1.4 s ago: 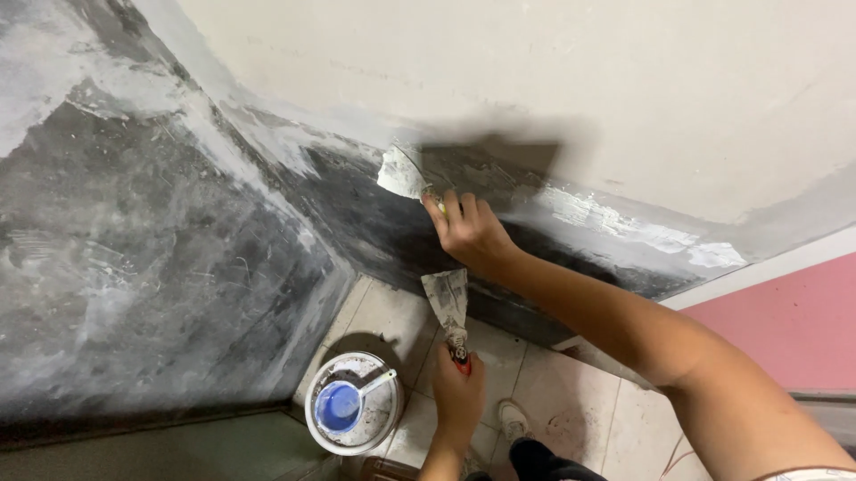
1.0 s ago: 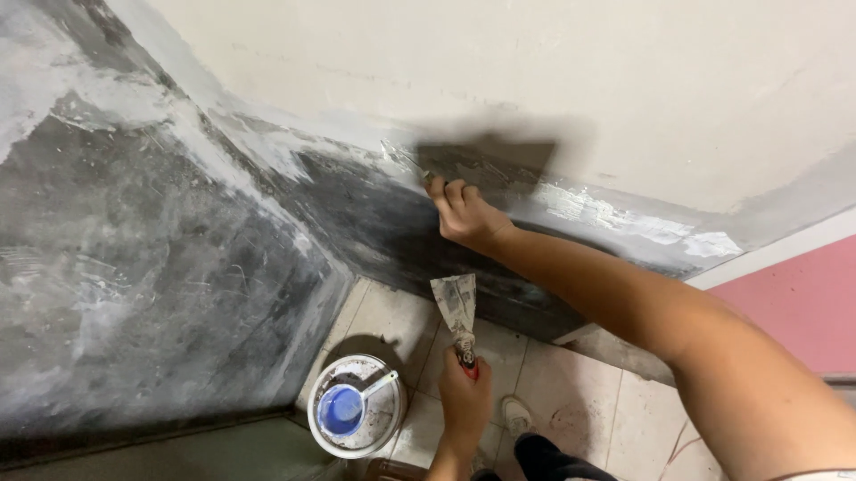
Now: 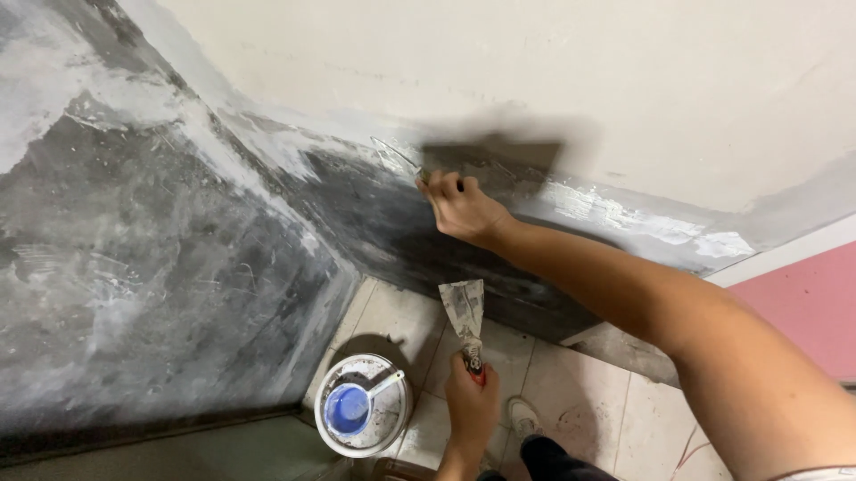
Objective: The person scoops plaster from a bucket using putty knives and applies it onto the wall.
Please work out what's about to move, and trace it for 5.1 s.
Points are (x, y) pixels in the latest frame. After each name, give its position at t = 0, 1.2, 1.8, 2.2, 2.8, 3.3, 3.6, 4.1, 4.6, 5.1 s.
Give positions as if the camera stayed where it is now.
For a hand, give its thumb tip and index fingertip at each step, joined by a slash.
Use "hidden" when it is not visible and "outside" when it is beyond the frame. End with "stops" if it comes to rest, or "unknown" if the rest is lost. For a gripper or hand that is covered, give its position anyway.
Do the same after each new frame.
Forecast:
putty knife with red and black handle: (468, 334) (473, 328) (475, 331) (476, 333) (480, 332) (477, 332) (474, 330) (470, 328) (459, 319) (455, 315)
putty knife with yellow and black handle: (415, 170) (435, 177) (441, 176) (445, 188) (450, 179) (456, 189) (470, 192) (480, 192) (512, 208) (521, 290)
left hand: (489, 364)/(483, 362) (495, 359)/(487, 357) (495, 363)/(486, 359) (496, 363)/(489, 359) (499, 362)/(491, 356) (497, 363)/(487, 359) (497, 362)/(488, 360) (494, 359)/(489, 360) (482, 351)/(473, 351) (479, 350)/(474, 344)
right hand: (447, 197)/(422, 177) (468, 206)/(462, 185) (475, 203)/(449, 180) (483, 208)/(459, 191) (480, 206)/(454, 189) (477, 224)/(463, 200) (489, 213)/(472, 190) (508, 219)/(483, 195) (550, 234)/(515, 214) (548, 329)/(525, 299)

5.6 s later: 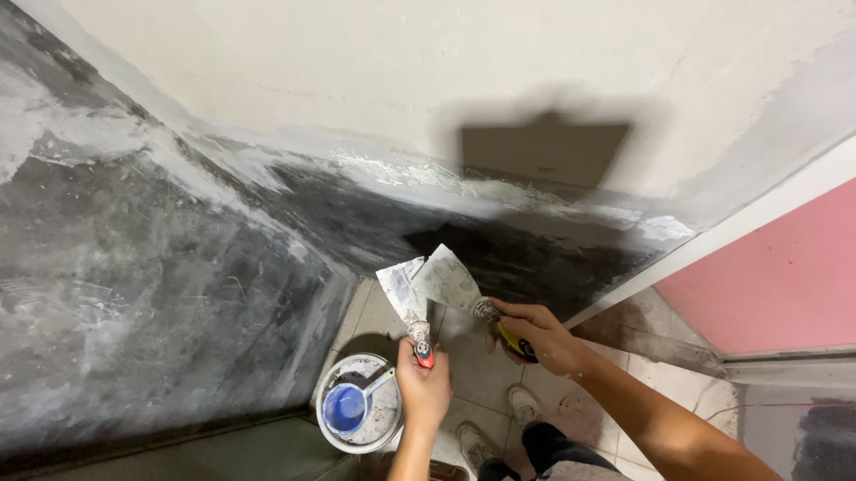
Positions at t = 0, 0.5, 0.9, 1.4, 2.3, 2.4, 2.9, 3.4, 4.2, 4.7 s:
putty knife with red and black handle: (415, 317) (408, 313) (407, 314) (404, 314) (422, 325) (420, 328) (424, 333) (429, 345) (436, 357) (435, 357)
putty knife with yellow and black handle: (475, 302) (469, 292) (473, 308) (470, 325) (476, 299) (477, 299) (440, 277) (362, 200) (375, 195) (372, 182)
left hand: (441, 349)/(434, 344) (437, 346)/(429, 337) (436, 343)/(428, 337) (433, 338)/(419, 338) (433, 360)/(424, 352) (426, 362)/(418, 352) (428, 367)/(420, 355) (434, 379)/(430, 373) (439, 393)/(434, 387) (439, 393)/(433, 387)
right hand: (505, 318)/(480, 301) (494, 320)/(485, 284) (503, 336)/(482, 314) (502, 337)/(484, 322) (506, 308)/(493, 298) (505, 307)/(491, 300) (470, 288)/(457, 281) (393, 220)/(371, 202) (402, 216)/(388, 195) (403, 196)/(383, 184)

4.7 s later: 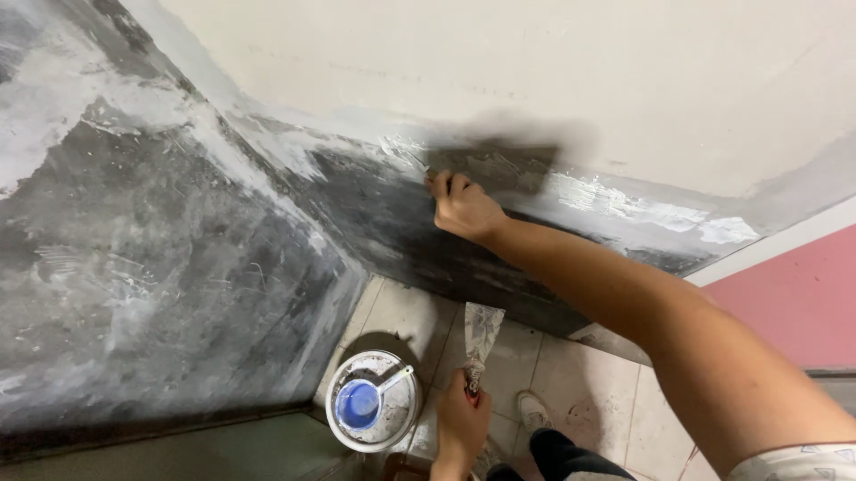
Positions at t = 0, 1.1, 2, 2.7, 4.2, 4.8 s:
putty knife with red and black handle: (477, 354) (488, 354) (491, 356) (493, 347) (478, 341) (465, 325)
putty knife with yellow and black handle: (425, 171) (448, 173) (494, 187) (518, 195) (498, 182) (533, 304)
left hand: (482, 390)/(475, 384) (495, 390)/(487, 383) (496, 392)/(488, 388) (500, 384)/(495, 385) (487, 372)/(480, 374) (480, 364)/(478, 359)
right hand: (456, 187)/(437, 173) (472, 192)/(451, 178) (523, 204)/(494, 193) (553, 223)/(542, 209) (522, 200)/(499, 188) (559, 335)/(535, 309)

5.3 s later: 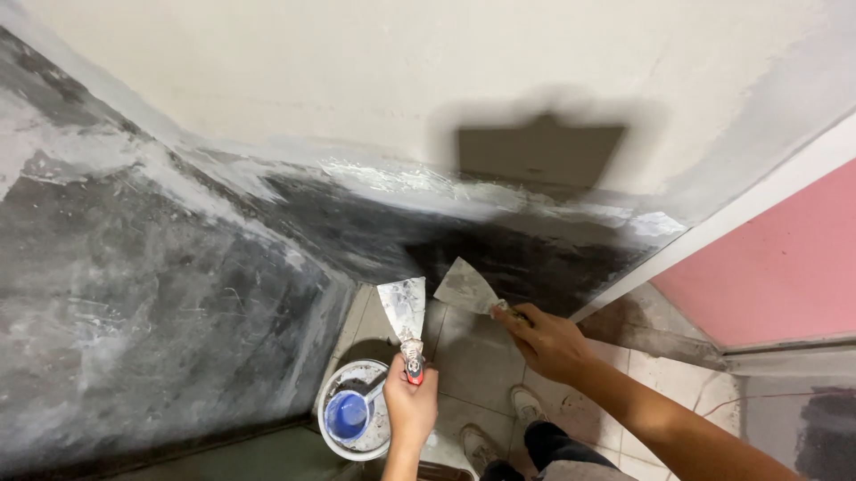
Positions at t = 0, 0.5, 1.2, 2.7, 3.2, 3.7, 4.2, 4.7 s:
putty knife with red and black handle: (409, 334) (403, 290) (372, 258) (416, 307) (418, 369) outside outside outside
putty knife with yellow and black handle: (491, 305) (453, 274) (453, 235) (482, 289) (466, 325) (418, 429) outside outside
left hand: (431, 367)/(428, 362) (421, 321)/(416, 321) (395, 288)/(388, 291) (438, 338)/(429, 333) (445, 396)/(434, 389) outside outside outside
right hand: (515, 335)/(492, 309) (479, 285)/(457, 277) (488, 261)/(460, 236) (508, 315)/(494, 289) (493, 341)/(485, 319) (444, 431)/(432, 422) outside outside

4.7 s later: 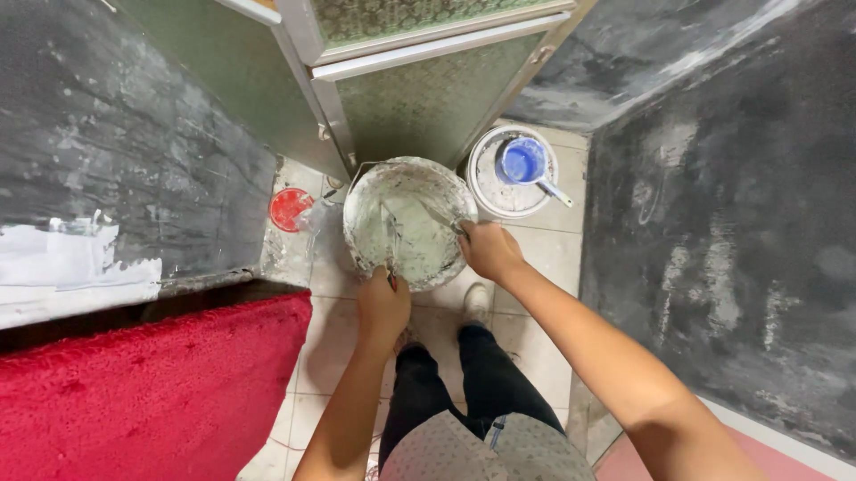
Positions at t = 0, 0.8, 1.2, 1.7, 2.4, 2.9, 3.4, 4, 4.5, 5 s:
putty knife with red and black handle: (392, 254) (373, 257) (377, 251) (378, 252) (389, 254) (390, 253) (393, 254) (421, 281) (420, 273) (392, 269)
putty knife with yellow and black handle: (453, 226) (424, 251) (431, 256) (429, 247) (429, 243) (434, 239) (447, 248) (477, 261) (489, 266) (481, 257)
left hand: (399, 276)/(393, 281) (389, 271)/(382, 271) (393, 272)/(386, 272) (395, 275)/(384, 275) (399, 272)/(390, 275) (399, 277)/(383, 274) (399, 277)/(385, 270) (430, 300)/(423, 302) (425, 297)/(417, 300) (400, 293)/(401, 294)
right hand: (460, 239)/(461, 227) (446, 262)/(432, 245) (451, 263)/(441, 257) (443, 254)/(445, 255) (434, 240)/(433, 239) (443, 238)/(444, 237) (460, 248)/(461, 250) (485, 282)/(483, 261) (507, 289)/(506, 272) (493, 280)/(496, 263)

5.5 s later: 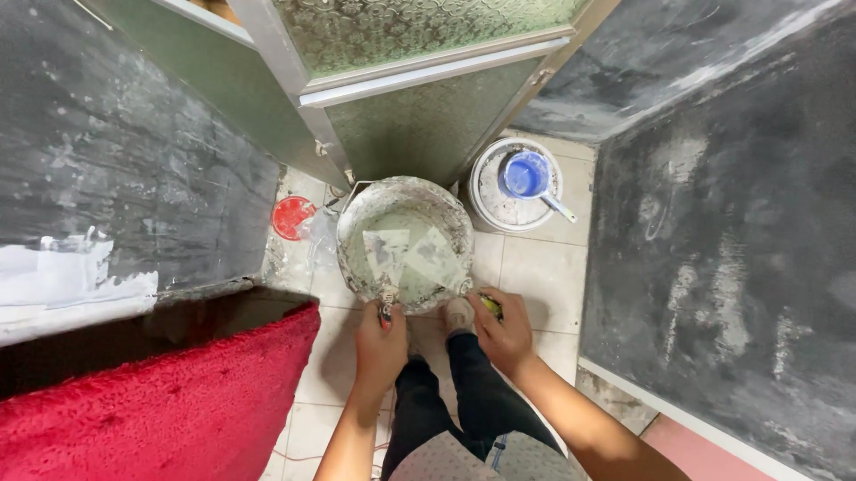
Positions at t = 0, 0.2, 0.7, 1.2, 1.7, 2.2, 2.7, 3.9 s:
putty knife with red and black handle: (388, 278) (386, 275) (398, 275) (415, 290) (411, 285) (387, 277) (388, 271) (689, 185)
putty knife with yellow and black handle: (457, 281) (448, 289) (457, 289) (466, 303) (457, 275) (459, 253) (446, 258) (789, 220)
left hand: (399, 307)/(395, 306) (401, 303)/(400, 304) (412, 310)/(406, 305) (432, 324)/(423, 322) (423, 316)/(409, 299) (393, 310)/(384, 303) (395, 297)/(389, 285) (682, 226)/(678, 213)
right hand: (478, 310)/(469, 293) (474, 318)/(462, 300) (478, 311)/(471, 300) (492, 325)/(481, 310) (480, 298)/(468, 290) (478, 272)/(469, 261) (461, 278)/(454, 272) (778, 252)/(774, 241)

